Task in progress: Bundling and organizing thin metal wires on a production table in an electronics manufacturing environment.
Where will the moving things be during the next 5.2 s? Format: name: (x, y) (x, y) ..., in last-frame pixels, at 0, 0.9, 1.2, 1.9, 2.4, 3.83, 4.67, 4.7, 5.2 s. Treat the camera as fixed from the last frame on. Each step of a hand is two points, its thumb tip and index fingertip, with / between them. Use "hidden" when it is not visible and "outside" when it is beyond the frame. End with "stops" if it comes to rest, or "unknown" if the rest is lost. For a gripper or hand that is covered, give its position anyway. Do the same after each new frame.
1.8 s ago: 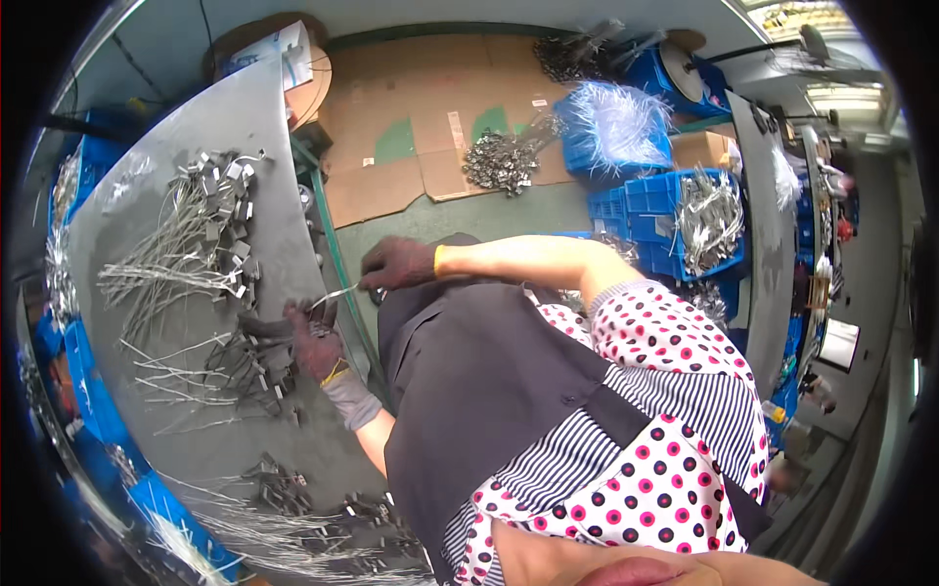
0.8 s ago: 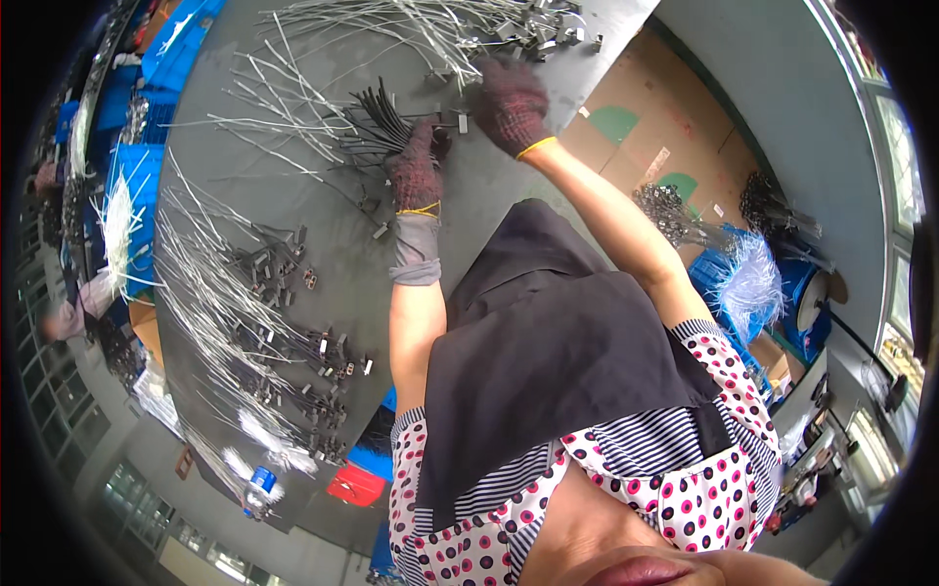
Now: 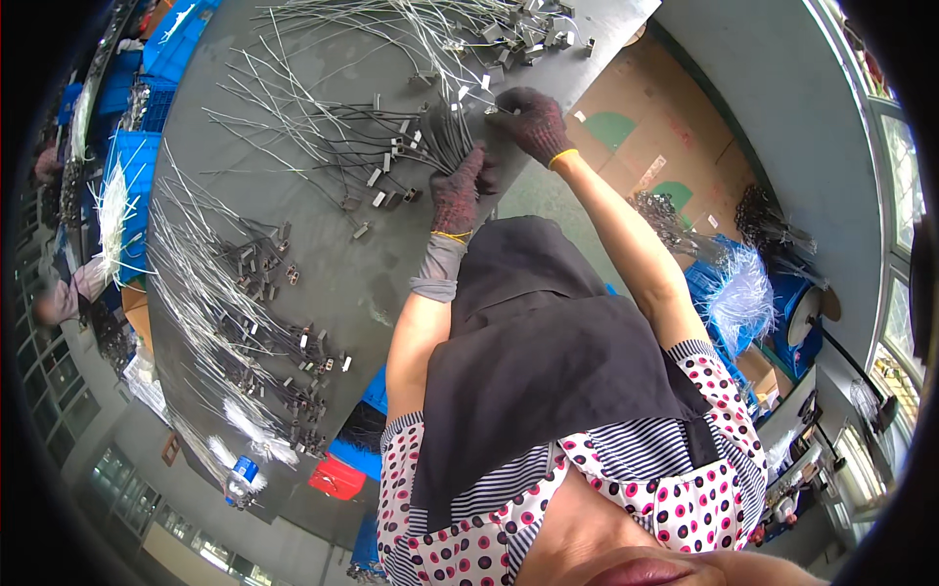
bundle of black sleeves: (449, 144) (462, 112) (464, 105) (425, 148) (439, 122) (469, 128) (411, 143) (412, 140) (455, 137)
thin wire with metal end: (428, 62) (550, 177) (554, 166) (511, 171) (442, 124) hidden hidden hidden hidden
thin wire with metal end: hidden hidden hidden hidden hidden (557, 197) (553, 201) (552, 200) (436, 120)
left hand: (484, 163)/(484, 153) (510, 126)/(511, 122) (496, 105)/(504, 105) (455, 140)/(466, 136) (463, 142)/(464, 127) (506, 134)/(510, 125) (434, 127)/(446, 123) (440, 128)/(452, 124) (490, 138)/(500, 137)
right hand: (490, 116)/(499, 100) (615, 268)/(617, 272) (615, 234)/(618, 237) (589, 228)/(599, 230) (533, 162)/(528, 165) (621, 289)/(623, 291) (631, 280)/(641, 282) (625, 272)/(636, 274) (521, 141)/(525, 158)

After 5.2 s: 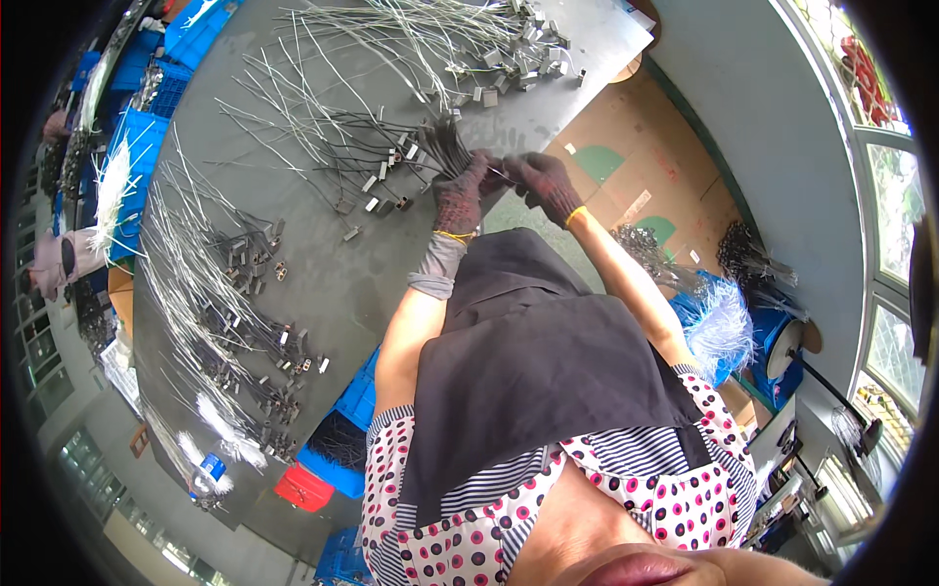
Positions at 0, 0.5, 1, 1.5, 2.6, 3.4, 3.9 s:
bundle of black sleeves: (449, 152) (445, 128) (419, 119) (427, 135) (444, 146) (385, 144) (396, 130)
thin wire with metal end: (433, 135) (388, 108) hidden hidden hidden hidden hidden
thin wire with metal end: hidden hidden hidden (436, 68) (535, 216) (391, 136) (359, 143)
left hand: (481, 156)/(490, 156) (468, 141)/(453, 120) (421, 135)/(422, 135) (464, 154)/(471, 141) (474, 151)/(483, 149) (419, 148)/(428, 152) (399, 142)/(391, 154)
right hand: (509, 161)/(512, 178) (453, 117)/(453, 131) (502, 75)/(500, 60) (526, 149)/(509, 139) (591, 276)/(598, 278) (476, 176)/(474, 175) (457, 105)/(462, 82)

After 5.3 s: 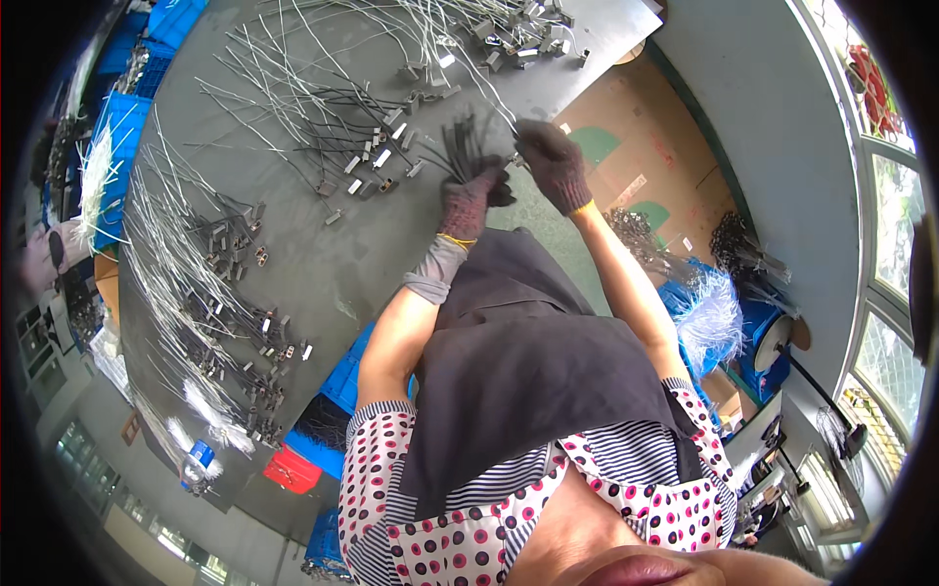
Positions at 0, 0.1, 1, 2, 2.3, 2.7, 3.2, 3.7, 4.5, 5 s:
bundle of black sleeves: (464, 154) (482, 149) (441, 102) (428, 114) (368, 130) (337, 150) (409, 144) (401, 115) (387, 145) (462, 120)
thin wire with metal end: (469, 67) (459, 55) (547, 180) (559, 210) (528, 201) (502, 195) (452, 151) (348, 91) hidden hidden
left hand: (491, 164)/(497, 166) (512, 169)/(517, 166) (480, 105)/(487, 107) (465, 109)/(471, 112) (406, 120)/(418, 118) (370, 131)/(384, 128) (439, 142)/(453, 141) (428, 128)/(429, 124) (416, 159)/(424, 144) (487, 134)/(496, 130)
right hand: (523, 146)/(522, 130) (508, 133)/(507, 117) (537, 169)/(535, 167) (621, 299)/(622, 302) (615, 298)/(617, 296) (620, 293)/(622, 292) (533, 206)/(537, 206) (433, 122)/(441, 125) (453, 105)/(461, 91) (560, 239)/(554, 240)

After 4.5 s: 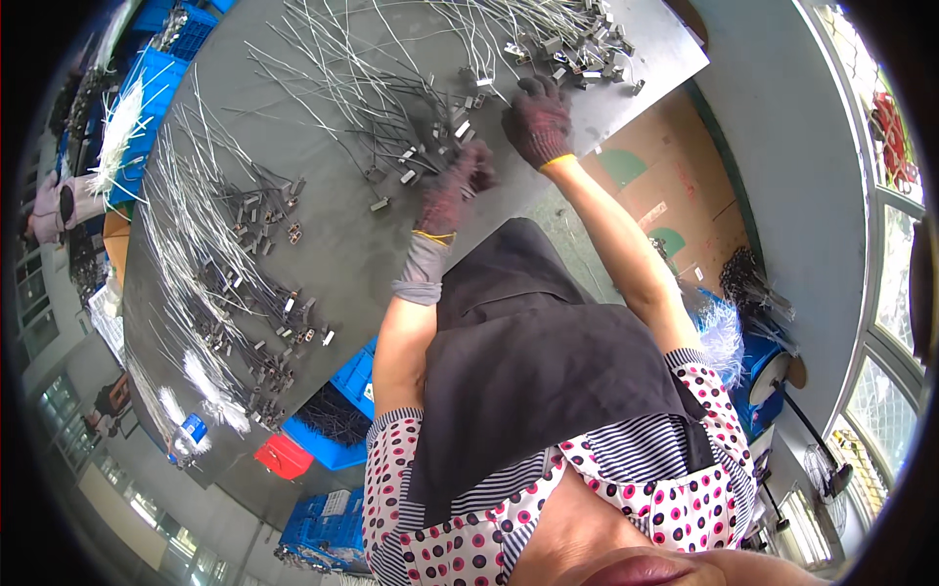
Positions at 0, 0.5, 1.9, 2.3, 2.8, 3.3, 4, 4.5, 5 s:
bundle of black sleeves: (445, 141) (516, 128) (456, 126) (366, 175) (434, 167) (482, 163) (349, 169) (327, 256) (375, 83)
bunch of sleeved wires with metal ends: (374, 105) (374, 105) (374, 105) (374, 105) (374, 105) (374, 105) (376, 117) (309, 206) (313, 198)
thin wire with metal end: hidden (553, 174) (570, 206) (523, 201) (508, 175) (443, 100) hidden hidden hidden
left hand: (473, 159)/(481, 145) (540, 146)/(547, 143) (486, 122)/(497, 124) (396, 154)/(405, 148) (481, 162)/(483, 155) (499, 169)/(497, 157) (358, 177)/(362, 190) (338, 260)/(338, 263) (383, 100)/(368, 107)
right hand: (510, 112)/(519, 99) (595, 255)/(588, 256) (602, 233)/(605, 246) (582, 223)/(588, 236) (578, 218)/(581, 237) (508, 156)/(495, 160) (387, 117)/(407, 91) (338, 228)/(333, 205) (493, 209)/(487, 196)

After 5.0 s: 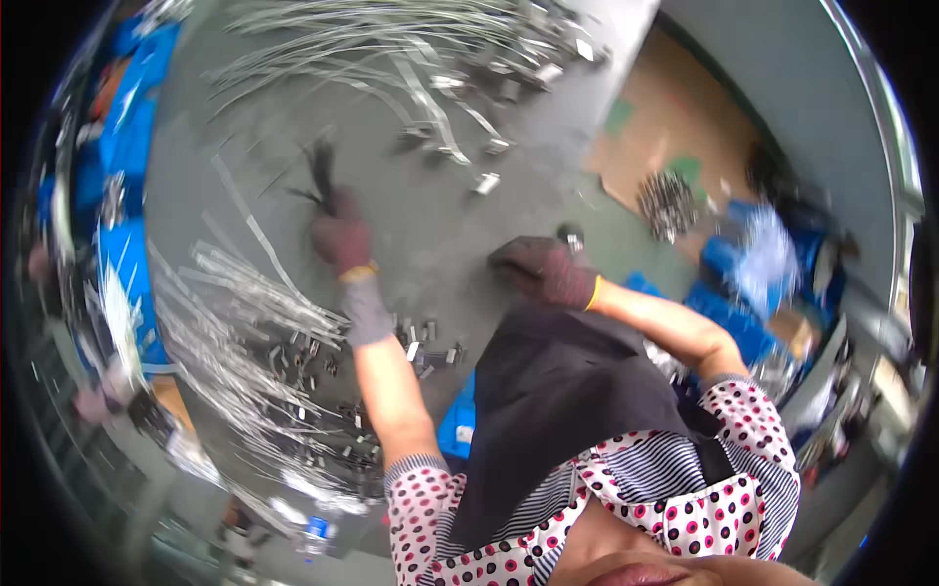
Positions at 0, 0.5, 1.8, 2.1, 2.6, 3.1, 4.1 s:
bundle of black sleeves: (323, 179) (245, 136) (328, 150) (425, 185) (451, 215) (362, 272) (323, 297)
thin wire with metal end: hidden (626, 210) (714, 176) (672, 83) (566, 218) (547, 252) (494, 260)
left hand: (339, 194)/(329, 203) (311, 165)/(291, 140) (343, 145)/(337, 143) (459, 180)/(463, 172) (490, 195)/(498, 182) (390, 238)/(387, 220) (335, 263)/(340, 251)
right hand: (506, 273)/(494, 262) (591, 234)/(586, 238) (687, 235)/(671, 219) (668, 235)/(651, 203) (670, 269)/(662, 272) (669, 273)/(668, 274) (650, 269)/(649, 268)

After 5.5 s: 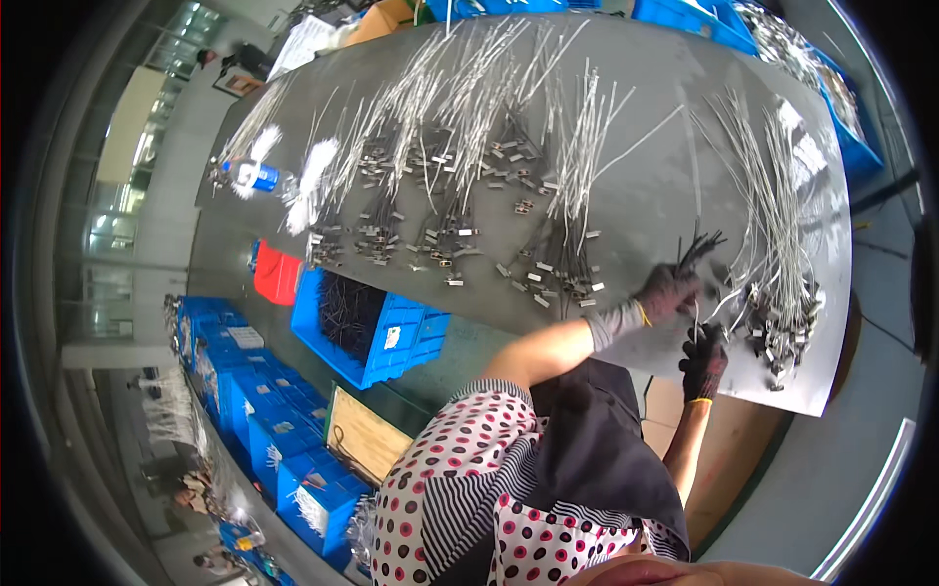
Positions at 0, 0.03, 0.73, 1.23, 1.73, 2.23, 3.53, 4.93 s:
bundle of black sleeves: (695, 252) (697, 264) (706, 262) (676, 236) (689, 313) (698, 304) (675, 246) (700, 318)
thin wire with metal end: (697, 227) (699, 216) (693, 225) (689, 189) stops
thin wire with metal end: hidden hidden hidden hidden (747, 303) (680, 399) (682, 285) (681, 195)
left hand: (695, 272)/(694, 280) (698, 278)/(697, 286) (716, 296)/(710, 303) (676, 257)/(665, 257) (691, 338)/(687, 342) (707, 331)/(706, 335) (691, 276)/(688, 281) (710, 349)/(708, 354)
right hand: (715, 327)/(701, 328) (720, 320)/(705, 321) (731, 288)/(715, 291) (729, 316)/(747, 313) (715, 362)/(717, 359) (613, 498)/(607, 497) (665, 398)/(656, 402) (644, 460)/(641, 452)

